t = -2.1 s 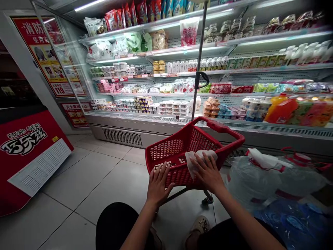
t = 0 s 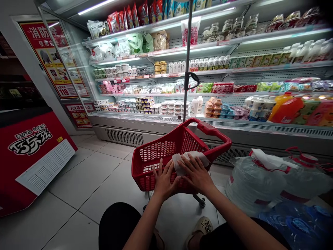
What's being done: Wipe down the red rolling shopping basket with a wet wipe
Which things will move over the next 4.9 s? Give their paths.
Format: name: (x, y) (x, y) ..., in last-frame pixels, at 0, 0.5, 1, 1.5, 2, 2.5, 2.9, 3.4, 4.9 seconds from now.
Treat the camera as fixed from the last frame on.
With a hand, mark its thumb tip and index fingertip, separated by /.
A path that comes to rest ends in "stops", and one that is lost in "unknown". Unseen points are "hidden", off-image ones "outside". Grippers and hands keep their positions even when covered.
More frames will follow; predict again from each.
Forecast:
red rolling shopping basket: (176, 157) (179, 159) (179, 158) (178, 157) (177, 158) (176, 158) (178, 156) (179, 155) (184, 154)
white wet wipe: (189, 161) (213, 155) (199, 160) (193, 161) (215, 150) (189, 163) (200, 159) (183, 163) (184, 165)
left hand: (178, 176)/(175, 162) (181, 178)/(178, 163) (181, 178)/(178, 163) (182, 179)/(178, 163) (182, 178)/(179, 163) (181, 181)/(178, 164) (171, 180)/(174, 166) (172, 182)/(171, 166) (160, 181)/(164, 167)
right hand: (183, 174)/(178, 162) (208, 165)/(205, 151) (194, 167)/(189, 155) (185, 171)/(182, 158) (207, 156)/(207, 144) (180, 175)/(178, 160) (192, 168)/(188, 156) (178, 174)/(175, 161) (177, 174)/(175, 160)

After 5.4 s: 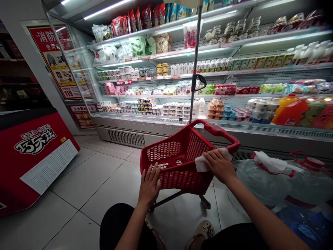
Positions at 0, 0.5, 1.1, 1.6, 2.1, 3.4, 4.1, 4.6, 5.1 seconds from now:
red rolling shopping basket: (185, 158) (184, 159) (182, 159) (181, 161) (183, 159) (190, 155) stops
white wet wipe: (212, 159) (196, 165) (207, 160) (226, 154) (192, 164) (190, 168) (187, 175) (193, 171) (194, 168)
left hand: (158, 180)/(161, 167) (181, 178)/(180, 164) (176, 178)/(178, 165) (173, 176)/(175, 163) (178, 178)/(179, 164) (168, 186)/(171, 170) (181, 196)/(186, 177) (176, 189)/(177, 174) (170, 190)/(172, 173)
right hand: (204, 162)/(200, 154) (190, 175)/(186, 161) (200, 172)/(198, 157) (218, 161)/(218, 148) (184, 174)/(181, 161) (184, 179)/(184, 164) (184, 186)/(180, 172) (189, 183)/(190, 166) (191, 177)/(191, 161)

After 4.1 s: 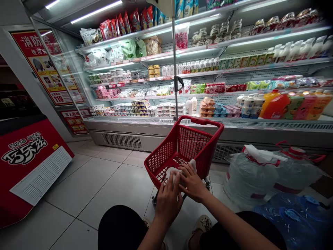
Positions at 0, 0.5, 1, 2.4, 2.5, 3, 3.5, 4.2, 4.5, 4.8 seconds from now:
red rolling shopping basket: (183, 153) (184, 152) (182, 151) (178, 150) (178, 150) (175, 149) (172, 150) stops
white wet wipe: (181, 172) (186, 168) (187, 165) (190, 174) (191, 175) (188, 175) (186, 176) (191, 176) (201, 169) (195, 171)
left hand: (176, 193)/(179, 174) (171, 187)/(172, 172) (166, 188)/(166, 172) (172, 187)/(176, 169) (173, 189)/(178, 171) (174, 193)/(177, 173) (179, 196)/(179, 175) (185, 193)/(188, 174) (184, 188)/(184, 165) (185, 185)/(184, 164)
right hand: (178, 183)/(174, 170) (183, 180)/(183, 164) (185, 174)/(184, 159) (185, 189)/(184, 173) (189, 188)/(188, 172) (182, 193)/(179, 175) (179, 192)/(179, 175) (186, 188)/(185, 174) (201, 179)/(200, 165) (188, 185)/(190, 170)

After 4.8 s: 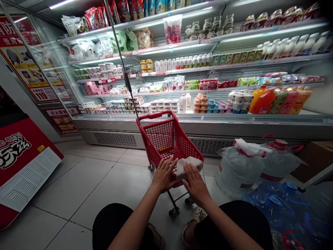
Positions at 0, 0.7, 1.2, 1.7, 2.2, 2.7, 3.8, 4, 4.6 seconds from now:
red rolling shopping basket: (166, 147) (164, 147) (163, 148) (162, 149) (160, 151) (162, 151) (160, 152) (161, 152) (158, 150)
white wet wipe: (188, 167) (190, 165) (193, 164) (189, 167) (191, 164) (179, 158) (195, 158) (187, 160) (194, 157)
left hand: (179, 181)/(178, 160) (183, 181)/(179, 160) (177, 181)/(177, 160) (176, 177)/(178, 156) (161, 168)/(166, 151) (168, 168)/(169, 150) (164, 171)/(168, 155) (164, 170)/(168, 155) (162, 167)/(166, 153)
right hand: (182, 180)/(184, 165) (187, 175)/(187, 162) (196, 172)/(193, 160) (179, 179)/(182, 163) (191, 176)/(191, 162) (168, 167)/(169, 154) (194, 165)/(196, 153) (179, 167)/(181, 154) (193, 163)/(195, 151)

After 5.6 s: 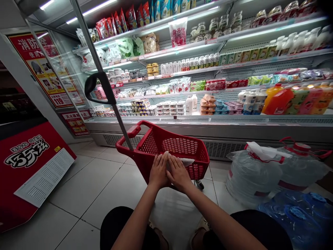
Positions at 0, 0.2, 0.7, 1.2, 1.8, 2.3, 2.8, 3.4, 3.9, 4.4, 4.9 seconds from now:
red rolling shopping basket: (164, 154) (163, 154) (162, 152) (161, 151) (158, 152) (158, 151) (157, 152) (158, 151) (161, 149) stops
white wet wipe: (180, 162) (187, 163) (195, 163) (184, 173) (188, 165) (189, 164) (181, 174) (190, 163) (182, 173) (182, 158) (183, 161)
left hand: (167, 172)/(169, 154) (165, 173)/(170, 155) (163, 169)/(167, 152) (171, 179)/(174, 162) (166, 177)/(166, 163) (174, 176)/(165, 160) (175, 178)/(166, 161) (176, 177)/(168, 160) (173, 175)/(167, 161) (175, 185)/(175, 172) (168, 182)/(170, 170)
right hand: (167, 171)/(167, 156) (183, 171)/(181, 159) (191, 171)/(193, 157) (183, 189)/(181, 172) (189, 174)/(187, 161) (192, 170)/(188, 159) (182, 193)/(178, 176) (192, 171)/(188, 161) (182, 193)/(178, 176) (184, 161)/(183, 151) (185, 170)/(181, 161)

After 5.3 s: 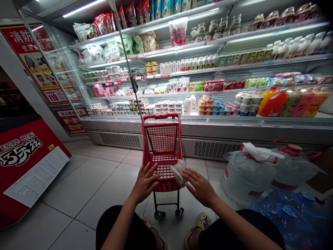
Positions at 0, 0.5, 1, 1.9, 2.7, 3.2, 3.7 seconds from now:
red rolling shopping basket: (163, 151) (160, 153) (164, 152) (177, 153) stops
white wet wipe: (179, 172) (166, 181) (174, 158) (192, 152) (194, 154) (189, 158) (185, 158)
left hand: (157, 181)/(161, 174) (157, 184)/(156, 170) (153, 179)/(152, 167) (163, 177)/(159, 163) (164, 177)/(161, 163) stops
right hand: (185, 184)/(179, 172) (166, 196)/(158, 180) (173, 163)/(172, 156) (188, 160)/(184, 150) (188, 164)/(186, 153) (183, 161)/(182, 156) (175, 172)/(176, 156)

